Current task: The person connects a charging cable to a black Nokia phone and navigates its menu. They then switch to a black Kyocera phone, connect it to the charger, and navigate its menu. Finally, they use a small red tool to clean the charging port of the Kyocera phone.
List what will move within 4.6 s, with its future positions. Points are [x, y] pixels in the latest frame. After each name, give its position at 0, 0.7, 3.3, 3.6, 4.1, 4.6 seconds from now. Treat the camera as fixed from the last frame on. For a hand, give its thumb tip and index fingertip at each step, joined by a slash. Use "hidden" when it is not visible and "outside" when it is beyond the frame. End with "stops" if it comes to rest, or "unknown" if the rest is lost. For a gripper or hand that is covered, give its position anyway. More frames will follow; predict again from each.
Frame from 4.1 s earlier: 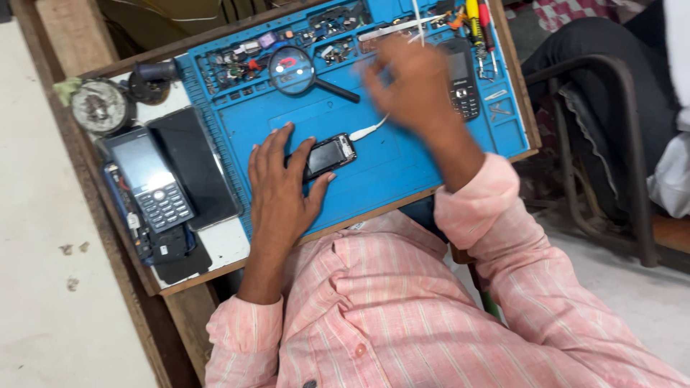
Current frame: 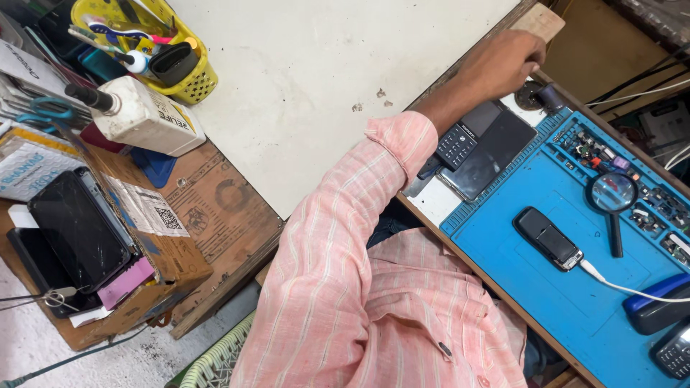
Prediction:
small black phone with open casing: [549, 238] [549, 238] [549, 238] [549, 238] [553, 252] [548, 252]
white charging cable: [631, 292] [631, 292] [631, 292] [631, 292] [631, 292] [668, 320]
red screwdriver with cream cap: hidden hidden hidden [670, 304] [629, 301] [604, 291]
left hand: [532, 66]/[535, 62] [523, 69]/[528, 60] [508, 119]/[510, 108] [635, 267]/[645, 258] [562, 261]/[594, 242] [559, 259]/[588, 243]
right hand: [674, 277]/[680, 273] [664, 277]/[668, 273] outside [661, 316]/[663, 287] [631, 294]/[641, 283] [599, 279]/[611, 268]

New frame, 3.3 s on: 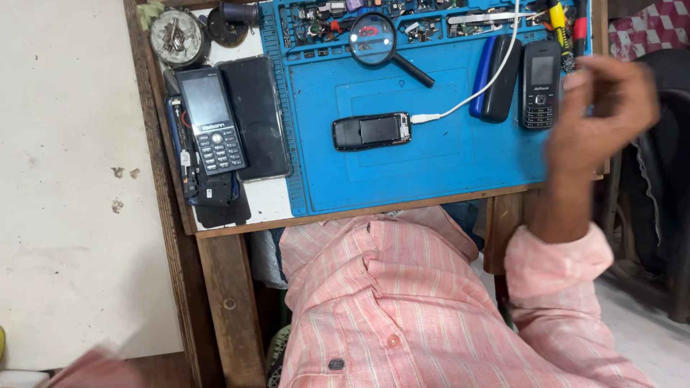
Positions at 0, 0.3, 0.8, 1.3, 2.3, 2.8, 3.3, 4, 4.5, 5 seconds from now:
small black phone with open casing: [371, 130] [371, 130] [375, 134] [372, 139] [372, 140] [372, 142] [380, 150] [382, 149] [383, 149] [390, 152]
white charging cable: [491, 81] [491, 81] [491, 81] [491, 82] [482, 86] [494, 84] [476, 44] stops
red screwdriver with cream cap: hidden [443, 140] [438, 135] [420, 144] [414, 152] [430, 139] [453, 112] [444, 115] [421, 128] [439, 114]
left hand: [106, 215]/[84, 213] [389, 150]/[385, 137] [373, 156]/[372, 121] [370, 159]/[368, 127] [370, 161]/[359, 141] [371, 162]/[360, 144] [382, 173]/[378, 135] [382, 174]/[379, 136] stops
right hand: [559, 78]/[568, 68] [452, 148]/[437, 112] [435, 127]/[430, 113] [409, 136]/[405, 122] [406, 137]/[407, 124] [421, 124]/[425, 112] [440, 119]/[463, 90] [431, 127]/[472, 100] [414, 135]/[434, 120] [418, 134]/[454, 102]

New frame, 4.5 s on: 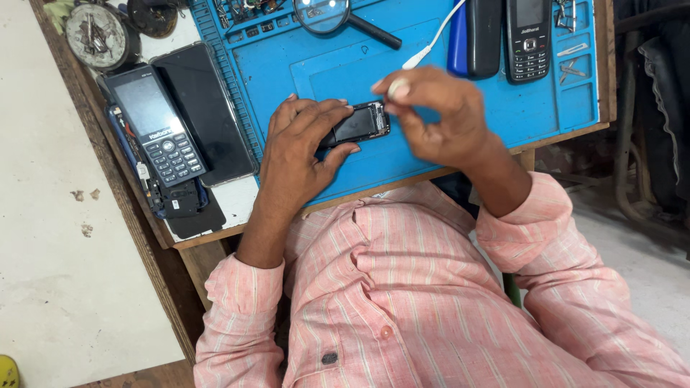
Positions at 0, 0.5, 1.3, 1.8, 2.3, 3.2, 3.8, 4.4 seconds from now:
small black phone with open casing: [355, 124] [361, 129] [353, 122] [356, 114] [360, 113] [348, 101] stops
red screwdriver with cream cap: [392, 97] [412, 77] [396, 83] [392, 80] [398, 69] [404, 80] [391, 90] [399, 84]
left hand: [359, 152]/[350, 109] [361, 156]/[351, 115] [339, 193]/[340, 188] [373, 147]/[363, 94] [376, 146]/[365, 95] [369, 129]/[347, 82] stops
right hand: [387, 105]/[405, 87] [391, 103]/[427, 61] [386, 96]/[402, 66] [386, 98]/[404, 64] [390, 89]/[413, 48] [396, 96]/[424, 52] [386, 107]/[408, 70] [395, 97]/[419, 57]

